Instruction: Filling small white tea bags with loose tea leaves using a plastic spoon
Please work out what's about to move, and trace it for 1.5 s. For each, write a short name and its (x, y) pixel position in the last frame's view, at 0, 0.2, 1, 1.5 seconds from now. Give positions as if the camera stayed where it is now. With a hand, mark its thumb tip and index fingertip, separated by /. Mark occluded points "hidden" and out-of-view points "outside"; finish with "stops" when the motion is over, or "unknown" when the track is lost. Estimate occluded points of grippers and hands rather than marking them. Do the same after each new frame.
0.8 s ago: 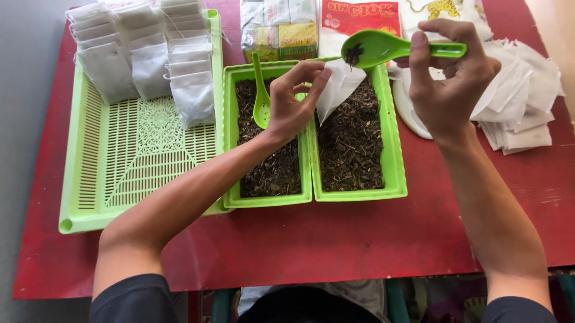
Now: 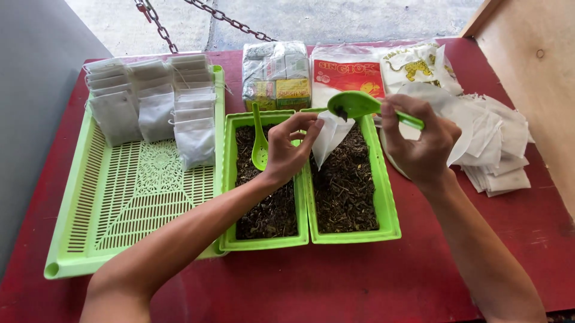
green plastic spoon: (373, 108) (370, 109) (366, 132) (368, 128)
small white tea bag: (330, 135) (329, 135) (320, 122) (323, 124)
left hand: (320, 122)/(321, 116) (319, 122)/(321, 116) (306, 112)/(310, 106) (311, 118)/(311, 112)
right hand: (383, 103)/(388, 102) (379, 108)/(382, 105) (371, 118)/(372, 115) (373, 115)/(373, 109)

